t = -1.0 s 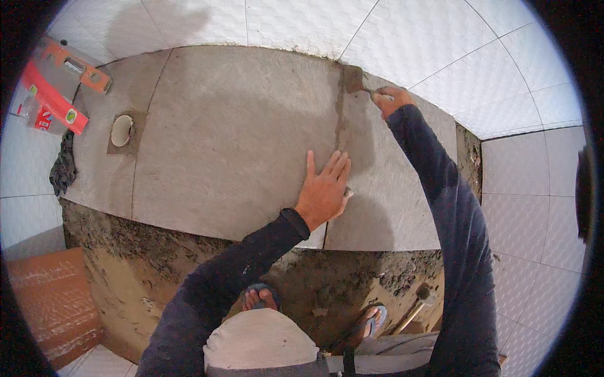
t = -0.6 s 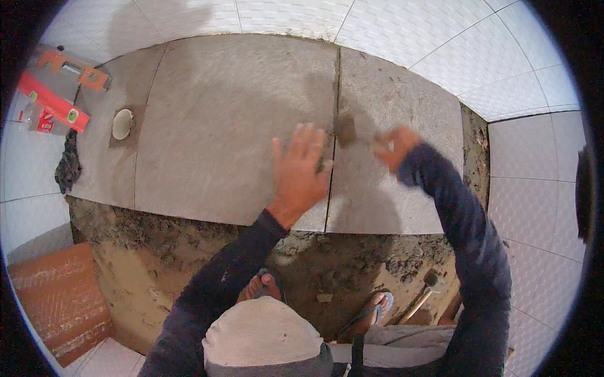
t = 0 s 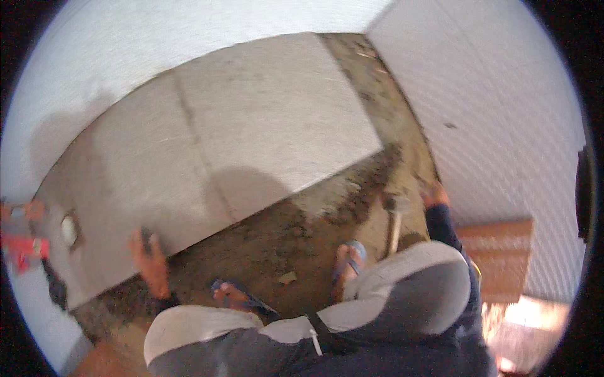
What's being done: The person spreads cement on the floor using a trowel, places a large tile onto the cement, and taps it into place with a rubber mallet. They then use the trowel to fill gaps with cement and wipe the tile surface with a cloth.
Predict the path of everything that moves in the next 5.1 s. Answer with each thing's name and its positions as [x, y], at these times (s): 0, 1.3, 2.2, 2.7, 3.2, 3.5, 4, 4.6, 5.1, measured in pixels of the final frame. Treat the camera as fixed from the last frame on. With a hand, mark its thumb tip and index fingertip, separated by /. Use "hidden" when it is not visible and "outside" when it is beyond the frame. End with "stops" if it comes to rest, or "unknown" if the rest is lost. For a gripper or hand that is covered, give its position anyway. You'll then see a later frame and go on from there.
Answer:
dark gray cloth: [56, 286] [57, 301] [203, 71] [170, 88] [173, 84] [210, 135] [180, 95] [203, 170] [181, 113]
left hand: [151, 237]/[139, 227] [58, 317]/[56, 313] [132, 201]/[133, 193] [138, 215]/[136, 207] [142, 212]/[140, 204] [145, 206]/[143, 197] [139, 214]/[136, 205] [145, 201]/[143, 191] [145, 202]/[143, 192]
right hand: [419, 194]/[430, 182] [379, 106]/[381, 84] [195, 59]/[199, 54] [183, 90]/[178, 80] [178, 88]/[178, 77] [206, 118]/[204, 109] [171, 89]/[178, 73] [214, 172]/[211, 155] [188, 119]/[181, 103]

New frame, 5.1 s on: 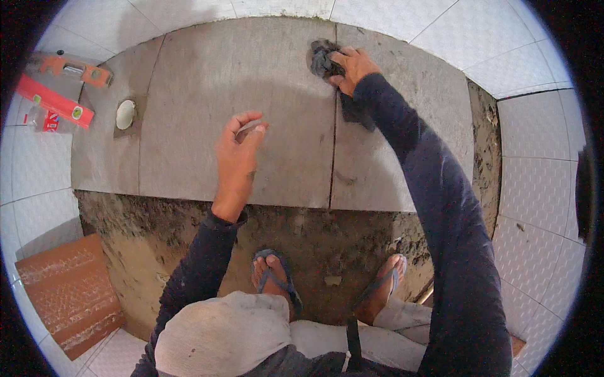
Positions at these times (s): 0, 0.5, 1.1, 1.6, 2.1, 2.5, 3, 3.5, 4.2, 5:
dark gray cloth: [332, 68] [357, 220] [336, 164] [357, 148] [217, 47] [246, 33] [434, 114] [412, 64] [315, 38] [318, 80]
left hand: [260, 129]/[259, 117] [262, 125]/[261, 112] [258, 120]/[257, 106] [262, 119]/[263, 110] [221, 33]/[209, 32] [285, 26]/[279, 22] [436, 86]/[431, 88] [288, 86]/[273, 67] [238, 97]/[226, 81] [192, 95]/[181, 82]
right hand: [334, 77]/[334, 58] [366, 209]/[352, 198] [340, 187]/[336, 167] [354, 146]/[350, 124] [414, 159]/[409, 142] [459, 217]/[459, 212] [447, 136]/[446, 120] [389, 54]/[407, 51] [325, 31]/[334, 29] [318, 58]/[320, 60]

